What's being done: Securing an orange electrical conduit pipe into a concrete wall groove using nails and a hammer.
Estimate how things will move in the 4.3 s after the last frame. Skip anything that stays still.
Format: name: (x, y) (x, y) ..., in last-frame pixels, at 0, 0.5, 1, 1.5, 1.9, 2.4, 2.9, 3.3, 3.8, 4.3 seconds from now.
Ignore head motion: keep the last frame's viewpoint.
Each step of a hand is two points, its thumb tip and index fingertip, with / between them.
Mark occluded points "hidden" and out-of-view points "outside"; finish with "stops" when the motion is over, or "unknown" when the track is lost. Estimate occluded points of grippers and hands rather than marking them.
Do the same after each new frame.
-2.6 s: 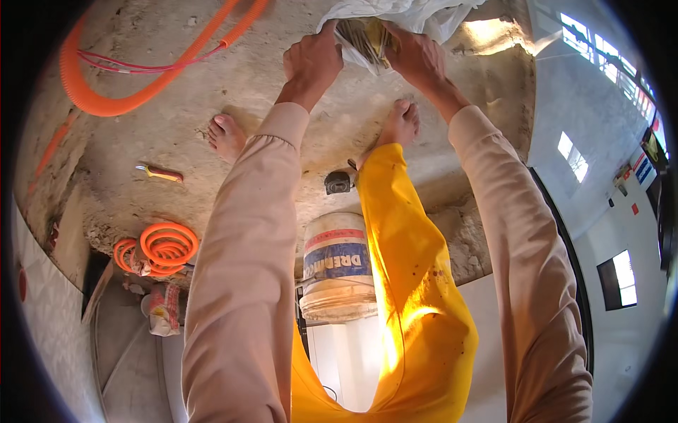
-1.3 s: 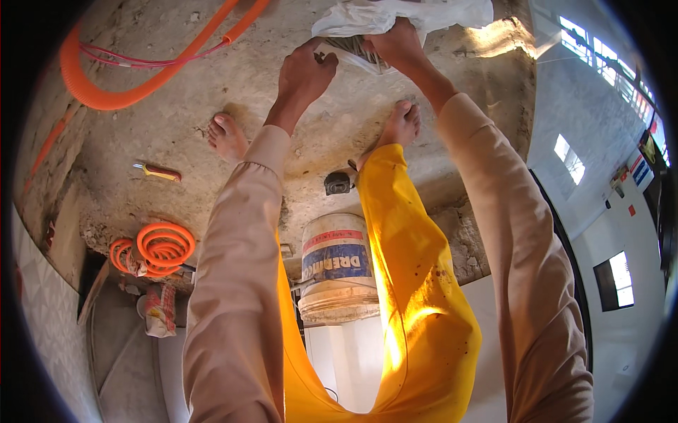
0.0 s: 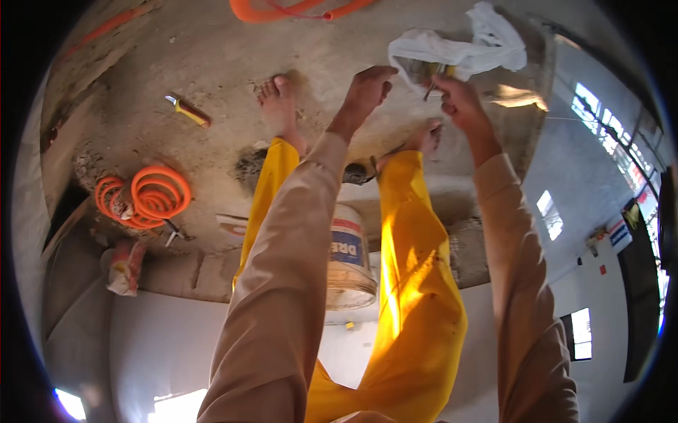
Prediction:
handful of metal nails: (430, 87) (423, 121) (372, 151) (360, 143) (329, 143) (323, 135) (347, 132) (374, 122) (356, 116) (352, 110)
left hand: (393, 80)/(397, 75) (369, 112)/(386, 112) (360, 131)/(379, 130) (340, 113)/(356, 112) (320, 113)/(337, 109) (318, 112)/(341, 116) (342, 112)/(357, 110) (374, 100)/(384, 104) (359, 83)/(364, 100) (352, 81)/(358, 97)
right hand: (434, 76)/(432, 78) (420, 119)/(420, 124) (393, 151)/(399, 145) (380, 152)/(374, 145) (411, 82)/(409, 81) (397, 52)/(417, 41) (426, 68)/(422, 71) (394, 128)/(395, 130) (411, 55)/(413, 64) (406, 58)/(408, 59)

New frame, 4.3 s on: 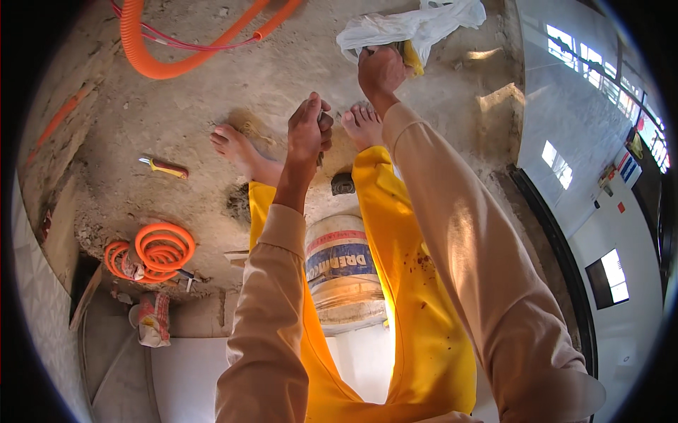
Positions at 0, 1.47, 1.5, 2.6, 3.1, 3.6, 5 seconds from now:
white plastic bag of nails: (409, 30) (415, 27) (407, 28) (465, 114) stops
handful of metal nails: (322, 124) (348, 95) (341, 97) (374, 278) outside outside hidden
left hand: (313, 94)/(324, 109) (335, 77)/(348, 84) (335, 78)/(347, 85) (353, 229)/(384, 248) outside outside (228, 343)/(227, 346)
right hand: (367, 51)/(369, 51) (396, 32)/(426, 31) (393, 25)/(419, 25) (436, 228)/(424, 212) outside unknown

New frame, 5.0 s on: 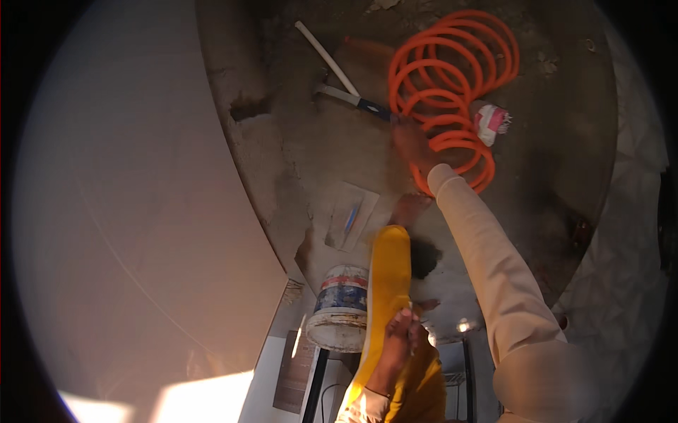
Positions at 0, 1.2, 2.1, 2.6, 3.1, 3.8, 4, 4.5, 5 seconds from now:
hammer with blue handle: (362, 105) outside outside outside (465, 419) (456, 379) hidden hidden hidden
long orange conduit with red wires: (496, 294) (496, 294) (496, 294) (496, 294) outside outside outside outside outside
left hand: (407, 311)/(415, 318) (548, 387)/(555, 372) outside unknown
right hand: (396, 134)/(395, 121) outside outside outside (471, 415)/(470, 411) (479, 361)/(477, 360) (483, 373)/(482, 371) (502, 393)/(504, 391) unknown

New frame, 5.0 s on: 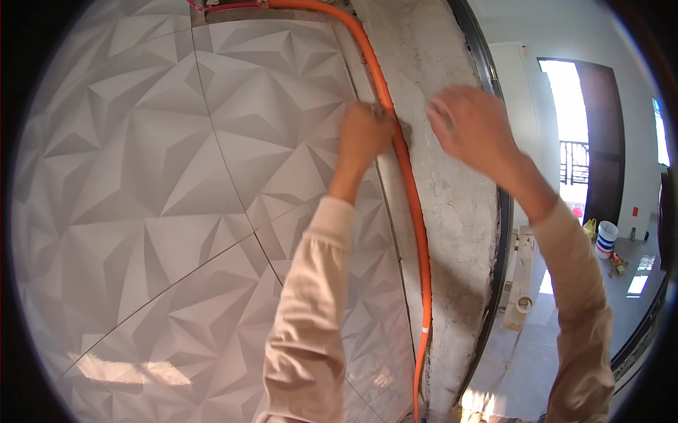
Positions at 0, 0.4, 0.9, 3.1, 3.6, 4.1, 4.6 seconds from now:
handful of metal nails: (378, 113) (392, 135) (409, 165) (428, 343) (434, 342) (431, 344) (430, 354)
long orange conduit with red wires: (413, 201) (419, 196) (427, 134) (460, 172) (449, 144) (431, 144) (411, 155)
left hand: (387, 116)/(377, 121) (404, 179)/(392, 172) (409, 175)/(397, 160) (439, 339)/(432, 338) (444, 337)/(436, 337) (443, 339)/(432, 336) (438, 344)/(440, 341)
right hand: (434, 111)/(437, 109) (348, 28)/(354, 17) (344, 13)/(352, 6) outside outside outside (369, 15)/(365, 3)

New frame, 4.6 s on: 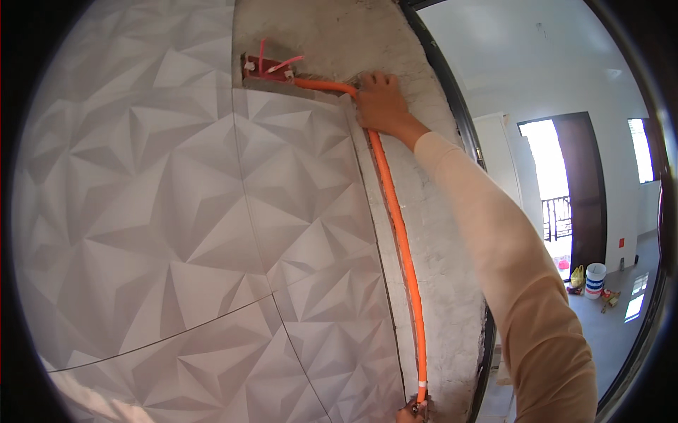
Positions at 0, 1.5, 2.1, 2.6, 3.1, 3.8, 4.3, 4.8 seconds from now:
handful of metal nails: (416, 409) outside hidden hidden hidden hidden hidden hidden
long orange conduit with red wires: (400, 233) (400, 292) (409, 259) (419, 247) (423, 245) (405, 251) (382, 242) (385, 251)
left hand: (423, 399)/(426, 397) outside (319, 116)/(316, 109) (320, 102)/(319, 102) (321, 101)/(319, 101) (324, 99)/(317, 98) (328, 102)/(325, 100) (328, 101)/(323, 101)
right hand: (365, 109)/(363, 98) (369, 196)/(370, 175) (375, 190)/(367, 176) (383, 185)/(377, 165) (374, 158)/(362, 160) (355, 130)/(358, 135) (358, 171)/(358, 172) (362, 192)/(359, 177)

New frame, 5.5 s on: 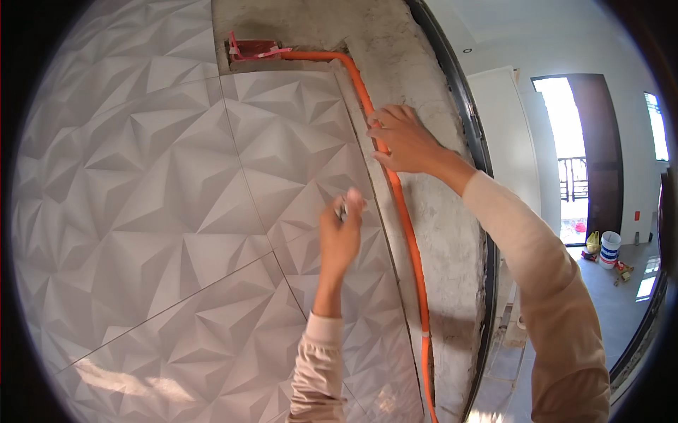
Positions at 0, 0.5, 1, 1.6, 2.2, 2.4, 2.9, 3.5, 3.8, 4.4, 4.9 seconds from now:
handful of metal nails: (342, 210) (340, 102) (369, 193) (393, 287) (423, 346) (415, 367) (335, 89) hidden hidden hidden hidden
long orange conduit with red wires: (403, 209) (410, 216) (404, 212) (418, 270) (430, 247) (424, 234) (408, 211) (412, 202) (419, 195) (422, 178) (453, 179)
left hand: (356, 193)/(361, 213) (351, 102)/(340, 99) (323, 56)/(318, 48) (411, 280)/(408, 282) (437, 345)/(434, 340) (428, 367)/(427, 361) (336, 90)/(331, 81) (328, 54)/(321, 53) (329, 49)/(319, 46) (329, 52)/(324, 48) (330, 46)/(325, 42)
right hand: (382, 153)/(377, 140) (418, 265)/(426, 265) (410, 237)/(416, 221) (433, 252)/(434, 251) (437, 300)/(445, 291) (410, 273)/(423, 255) (409, 226)/(415, 198) (400, 160)/(395, 137) (390, 130)/(386, 121) (360, 73)/(359, 79) (355, 58)/(361, 65)

